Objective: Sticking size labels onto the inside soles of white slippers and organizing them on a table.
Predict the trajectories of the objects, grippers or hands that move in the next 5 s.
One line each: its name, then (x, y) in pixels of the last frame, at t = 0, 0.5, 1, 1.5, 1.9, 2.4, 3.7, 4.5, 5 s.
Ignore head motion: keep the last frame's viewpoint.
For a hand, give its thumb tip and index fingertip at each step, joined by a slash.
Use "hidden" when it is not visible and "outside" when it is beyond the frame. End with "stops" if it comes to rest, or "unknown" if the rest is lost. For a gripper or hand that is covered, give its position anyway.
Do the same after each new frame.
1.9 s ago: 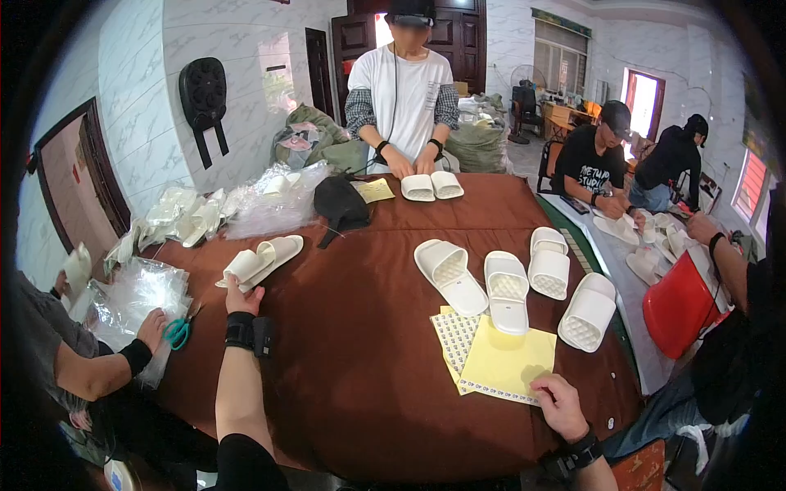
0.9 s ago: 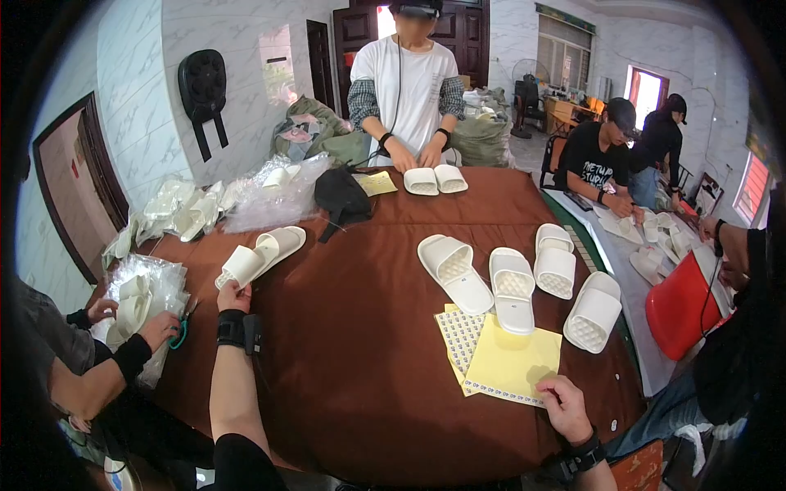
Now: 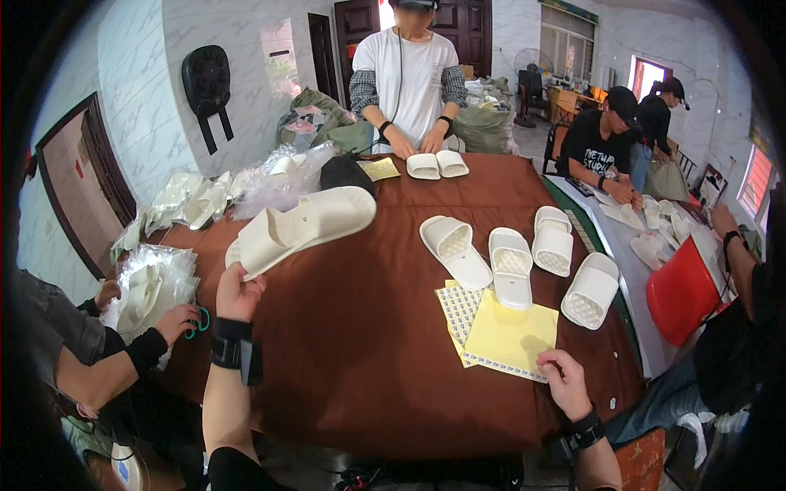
white slipper with size label: (270, 241) (353, 338) (351, 363) (332, 348) (339, 350) (365, 356) (384, 387) (397, 358) (413, 358)
white slipper: (334, 214) (430, 328) (425, 348) (430, 322) (426, 321) (416, 332) (406, 331) (339, 314) (353, 322)
left hand: (243, 267)/(243, 250) (295, 355)/(305, 336) (299, 381)/(311, 362) (276, 378)/(279, 349) (295, 388)/(292, 367) (336, 413)/(330, 397) (391, 361)/(398, 351) (362, 347)/(368, 315) (382, 370)/(384, 327)
right hand: (546, 367)/(543, 361) (524, 351)/(521, 325) (461, 334)/(446, 305) (477, 312)/(469, 283) (468, 327)/(468, 296) (455, 347)/(450, 316) (453, 350)/(452, 310) (447, 356)/(438, 321) (459, 335)/(461, 297)

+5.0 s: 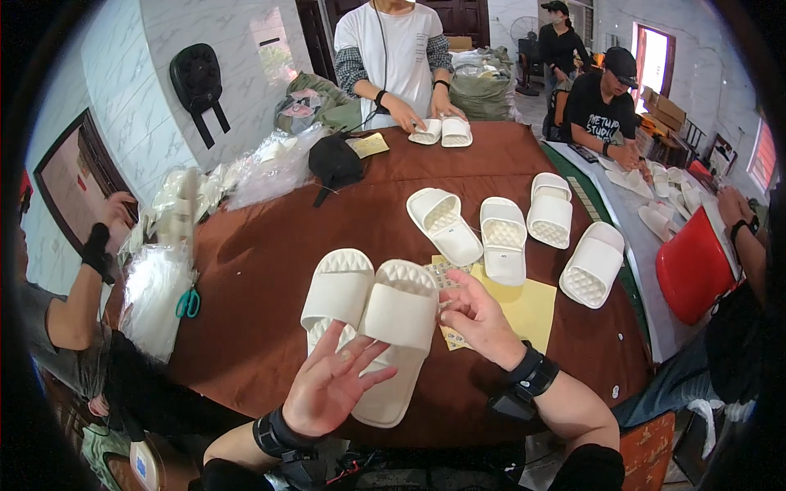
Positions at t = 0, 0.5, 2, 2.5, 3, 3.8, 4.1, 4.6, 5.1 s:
white slipper: (334, 304) (338, 325) stops
yellow sticker sheet, mostly empty: (522, 309) (522, 309) (522, 309) (522, 309) (502, 319) (500, 314) (492, 307) (493, 309) (502, 305)
left hand: (347, 356)/(355, 310) (338, 351)/(345, 322) (368, 407)/(372, 382) (369, 406)/(371, 382) (368, 407)/(370, 382) (366, 407)/(370, 382) (364, 407)/(370, 382) (408, 405)/(427, 371) (466, 368)/(491, 330)
right hand: (443, 315)/(445, 274) (448, 317)/(442, 285) (543, 346)/(534, 339) (542, 356)/(527, 349) (540, 357)/(525, 351) (528, 349)/(517, 340) (508, 340)/(497, 325) (515, 338)/(503, 328) (507, 343)/(498, 338)

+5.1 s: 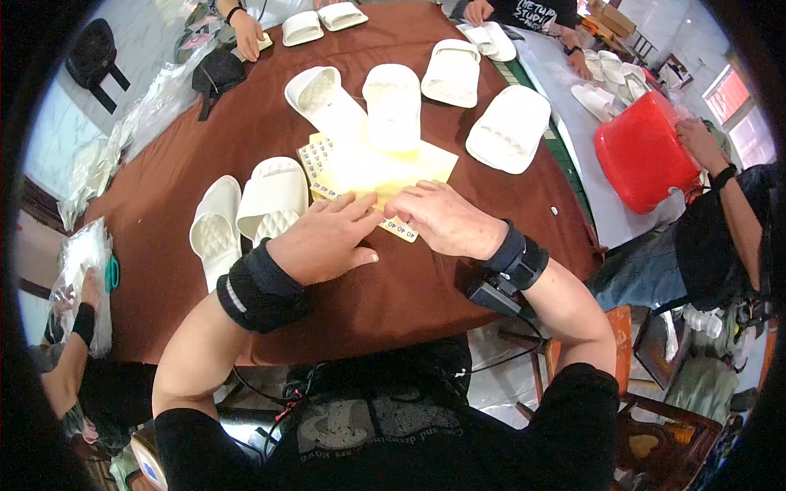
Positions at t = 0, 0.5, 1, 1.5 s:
yellow sticker sheet, mostly empty: (387, 173) (384, 179) (360, 182) (315, 193)
small round size sticker: hidden hidden (362, 230) (213, 278)
left hand: (366, 257)/(386, 208) (366, 251)/(378, 214) (207, 237)/(213, 211) (209, 303)/(208, 290)
right hand: (410, 221)/(396, 216) (423, 211)/(405, 188) (400, 240)/(381, 209) (249, 295)/(232, 271)

